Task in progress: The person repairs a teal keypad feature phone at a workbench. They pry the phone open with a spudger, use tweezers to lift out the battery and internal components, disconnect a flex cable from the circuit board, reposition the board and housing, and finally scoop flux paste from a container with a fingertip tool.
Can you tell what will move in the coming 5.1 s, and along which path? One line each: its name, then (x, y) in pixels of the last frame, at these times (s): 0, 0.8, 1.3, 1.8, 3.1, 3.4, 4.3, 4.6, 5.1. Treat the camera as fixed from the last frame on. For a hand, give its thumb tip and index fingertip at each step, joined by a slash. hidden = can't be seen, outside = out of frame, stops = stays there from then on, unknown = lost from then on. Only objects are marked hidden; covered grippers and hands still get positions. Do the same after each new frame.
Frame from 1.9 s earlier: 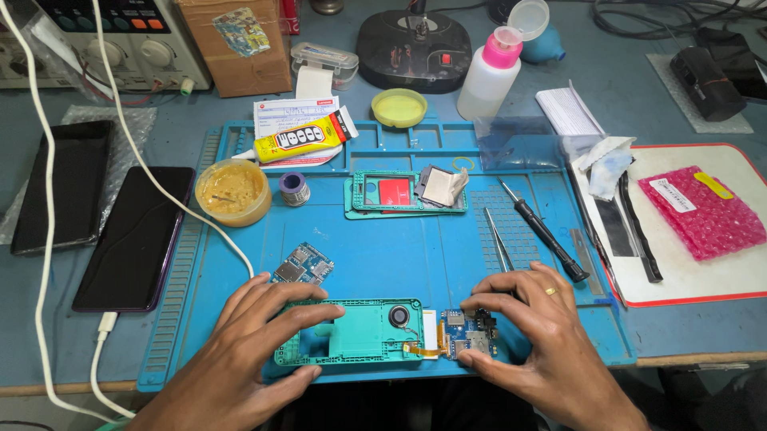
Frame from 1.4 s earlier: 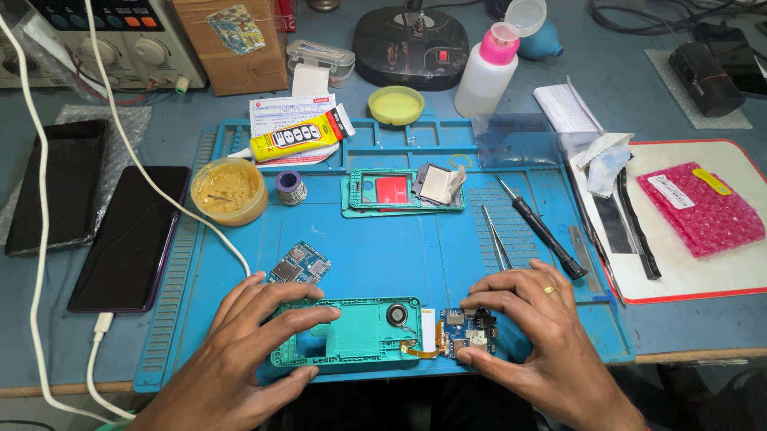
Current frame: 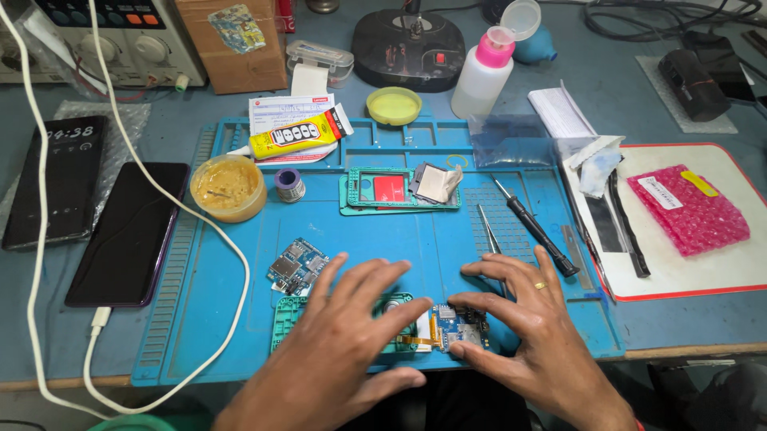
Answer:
teal phone housing: (343, 326) (343, 326) (343, 326) (343, 326) (333, 336) stops
left hand: (417, 385)/(424, 305) (422, 365)/(422, 316) (426, 362)/(442, 294) (421, 357)/(407, 320) (420, 358)/(416, 335) (419, 361)/(423, 333) (417, 360)/(411, 326) (418, 360)/(410, 329) (417, 361)/(418, 329)
right hand: (454, 353)/(455, 302) (453, 352)/(452, 302) (482, 339)/(459, 317) (457, 348)/(456, 291) (454, 355)/(460, 307) stops

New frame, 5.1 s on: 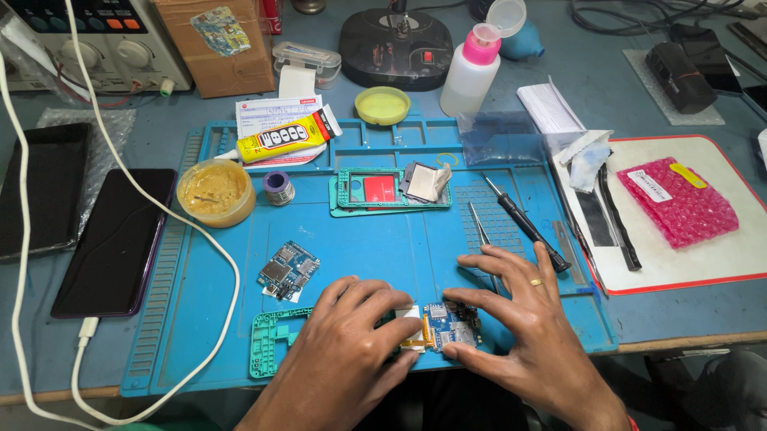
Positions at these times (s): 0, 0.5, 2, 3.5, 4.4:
left hand: (414, 361)/(414, 329) (416, 356)/(425, 320) (347, 372)/(357, 291) (354, 367)/(380, 310) (422, 389)/(423, 326)

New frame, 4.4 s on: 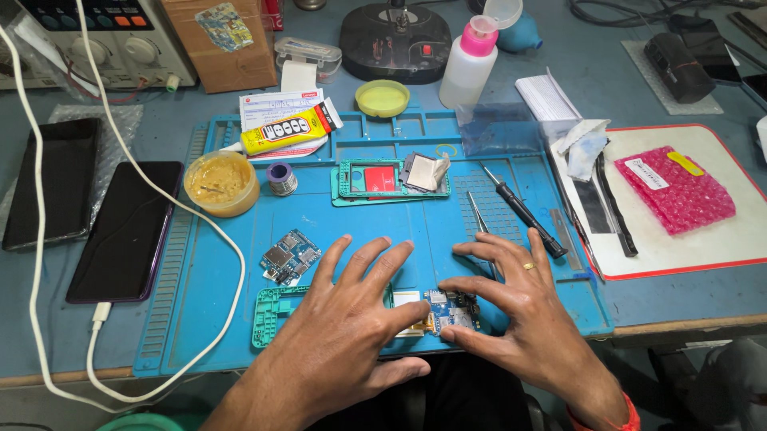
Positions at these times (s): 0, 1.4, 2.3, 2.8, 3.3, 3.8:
left hand: (424, 377)/(424, 315) (417, 333)/(404, 319) (410, 361)/(407, 277) (425, 365)/(428, 309) (421, 363)/(426, 310) (421, 365)/(434, 328)

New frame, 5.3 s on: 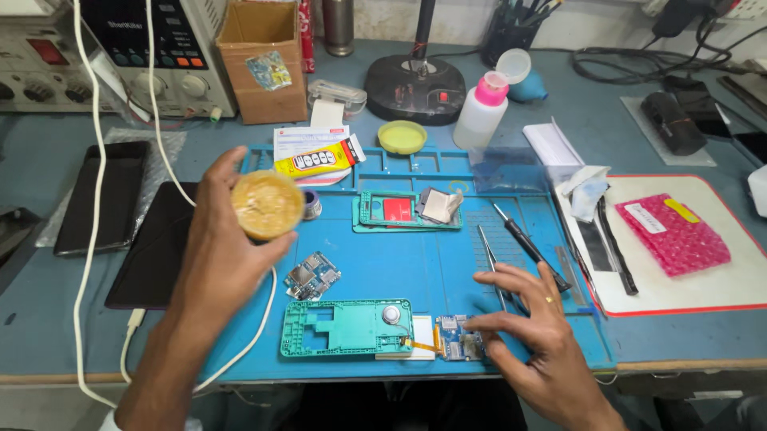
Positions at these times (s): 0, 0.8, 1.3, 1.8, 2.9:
round tub of yellow flux paste: (266, 205) (419, 310) stops
thin metal applicator pin: hidden (415, 309) (423, 311) (433, 288) (432, 290)
left hand: (294, 236)/(239, 151) (418, 364)/(411, 241) (420, 361)/(407, 245) stops
right hand: (486, 342)/(472, 325) (426, 322)/(423, 300) (436, 328)/(436, 310) (451, 296)/(454, 281) (451, 302)/(453, 287)

